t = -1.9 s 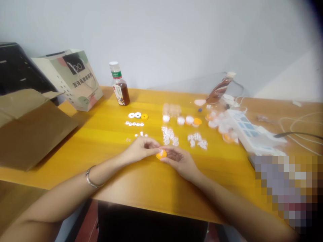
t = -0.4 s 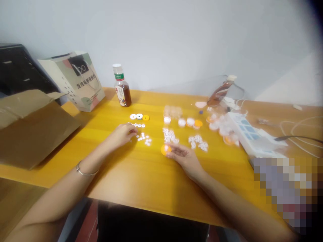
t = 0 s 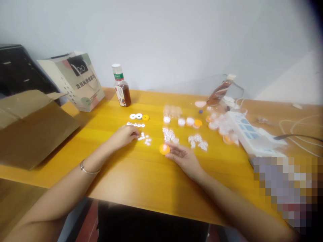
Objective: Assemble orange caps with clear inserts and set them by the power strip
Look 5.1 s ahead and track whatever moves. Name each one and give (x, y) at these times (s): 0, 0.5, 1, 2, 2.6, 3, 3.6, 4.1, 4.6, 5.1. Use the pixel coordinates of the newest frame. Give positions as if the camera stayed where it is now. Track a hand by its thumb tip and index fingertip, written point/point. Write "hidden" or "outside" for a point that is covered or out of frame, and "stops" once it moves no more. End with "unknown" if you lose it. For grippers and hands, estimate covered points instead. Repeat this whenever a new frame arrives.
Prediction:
orange cap: (165, 149) (165, 149) (165, 150) (166, 150) (165, 150) (165, 151) (168, 147) (172, 145) (170, 145) (170, 147)
small white peg: (138, 136) (148, 142) (163, 152) (162, 149) (163, 149) (164, 149) (167, 147) (173, 145) (171, 145) hidden
round white plastic collar: (167, 120) (167, 120) (167, 120) (167, 120) (167, 120) (167, 120) (167, 120) (167, 123) (161, 142) (164, 145)
left hand: (136, 135)/(139, 137) (136, 134)/(136, 136) (157, 157)/(164, 156) (156, 152)/(163, 150) (163, 153)/(162, 151) (163, 153)/(161, 153) (162, 126)/(163, 127) (165, 126)/(165, 126) (158, 142)/(163, 131) (161, 148)/(167, 141)
right hand: (166, 155)/(164, 143) (167, 154)/(166, 143) (166, 156)/(164, 145) (166, 156)/(165, 145) (164, 156)/(166, 146) (164, 156)/(166, 149) (168, 152)/(169, 143) (171, 149)/(173, 140) (170, 151)/(170, 140) (168, 153)/(167, 143)

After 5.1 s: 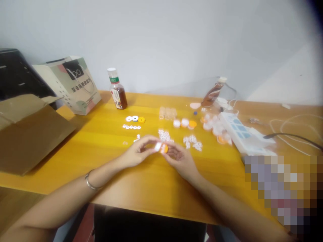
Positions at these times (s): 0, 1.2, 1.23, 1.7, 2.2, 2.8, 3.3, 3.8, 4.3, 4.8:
orange cap: (165, 149) (162, 153) (162, 153) (161, 156) hidden hidden hidden hidden hidden hidden
round white plastic collar: (158, 147) (160, 153) (160, 153) (159, 156) (157, 157) (158, 161) (159, 163) stops
small white plastic insert: hidden hidden hidden hidden hidden hidden hidden (176, 139) (160, 146) (161, 146)
left hand: (156, 150)/(162, 142) (157, 156)/(164, 147) (157, 156)/(164, 147) (157, 158)/(166, 150) (158, 163)/(167, 152) (158, 166)/(163, 157) (162, 169)/(158, 157) (164, 147)/(164, 146) (159, 148)/(157, 150) (156, 144)/(154, 145)
right hand: (163, 154)/(162, 144) (160, 158)/(161, 150) (160, 158)/(161, 150) (160, 160)/(160, 153) (161, 157)/(159, 151) (187, 136)/(195, 144) (185, 145)/(188, 146) (179, 141)/(177, 138) (158, 148)/(158, 148) (163, 147)/(160, 147)

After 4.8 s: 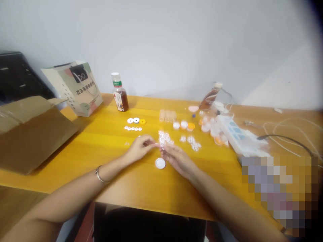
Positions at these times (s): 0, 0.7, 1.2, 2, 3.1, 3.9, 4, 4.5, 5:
white perforated insert: (159, 145) (159, 145) (159, 146) (159, 146) (159, 146) (166, 143) (164, 144) stops
left hand: (157, 144)/(155, 145) (158, 146)/(159, 143) (158, 146)/(160, 144) (158, 145)/(157, 144) (159, 147)/(160, 144) (157, 144)/(162, 137) (157, 146)/(163, 139) (159, 146)/(157, 146) (157, 146)/(157, 147)

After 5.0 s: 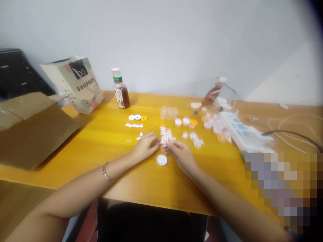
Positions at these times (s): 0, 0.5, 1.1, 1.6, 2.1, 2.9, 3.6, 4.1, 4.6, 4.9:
left hand: (159, 143)/(159, 143) (156, 137)/(157, 133) (158, 139)/(157, 137) (160, 141)/(159, 142) (158, 146)/(166, 139) (158, 146)/(161, 139) (159, 147)/(161, 141) (160, 145)/(160, 143) (161, 143)/(162, 141) (160, 142)/(161, 141)

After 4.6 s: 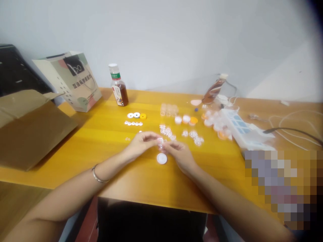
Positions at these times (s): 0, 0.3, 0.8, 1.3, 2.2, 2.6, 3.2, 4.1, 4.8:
round white plastic collar: (161, 158) (161, 158) (162, 156) (162, 155) (162, 147) (164, 143) (164, 144) (164, 146) (161, 150)
small white plastic insert: (161, 143) (161, 143) (161, 150) (161, 152) (161, 143) (164, 140) hidden hidden hidden
white perforated insert: (160, 142) (160, 142) (161, 150) (161, 151) (161, 142) (164, 139) hidden hidden hidden
white perforated insert: (160, 141) (160, 141) (161, 149) (161, 150) (161, 141) (164, 138) (163, 140) (163, 142) (161, 145)
clear plastic cover: (164, 111) (164, 111) (164, 111) (164, 111) (164, 111) (164, 111) (162, 132) (164, 139) (162, 142)
left hand: (161, 141)/(161, 139) (160, 140)/(160, 139) (162, 151)/(163, 150) (162, 154)/(164, 155) (163, 113)/(165, 105) (163, 115)/(165, 111) (156, 136)/(157, 127) (160, 143)/(163, 135) (160, 144)/(162, 139)
right hand: (162, 144)/(161, 146) (162, 144)/(161, 146) (161, 161)/(162, 154) (161, 160)/(163, 154) (161, 151)/(159, 143) (163, 147)/(161, 138) (162, 148)/(159, 143) (161, 150)/(157, 145) (160, 153)/(159, 154)

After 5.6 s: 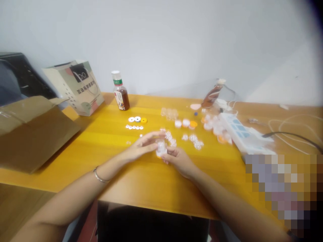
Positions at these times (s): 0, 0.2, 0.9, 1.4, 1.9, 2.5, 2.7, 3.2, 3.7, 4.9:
orange cap: (161, 155) (162, 156) (161, 156) (161, 155) (161, 156) (161, 156) (160, 157) (161, 154) (164, 148) hidden
round white plastic collar: (161, 152) (162, 152) (161, 153) (161, 152) (161, 153) (161, 153) (160, 154) (161, 151) (164, 145) (161, 146)
left hand: (159, 146)/(164, 138) (159, 144)/(163, 139) (158, 144)/(164, 135) (159, 144)/(163, 131) (160, 148)/(161, 133) (159, 146)/(161, 135) (160, 146)/(163, 137) (161, 144)/(162, 143) (165, 149)/(165, 152) (164, 150)/(163, 146)
right hand: (160, 156)/(159, 156) (160, 155)/(160, 156) (160, 155)/(159, 156) (160, 156)/(158, 156) (160, 156)/(159, 156) (159, 157)/(158, 157) (159, 157)/(158, 158) (162, 152)/(159, 156) (167, 148)/(163, 153) (166, 145)/(162, 145)

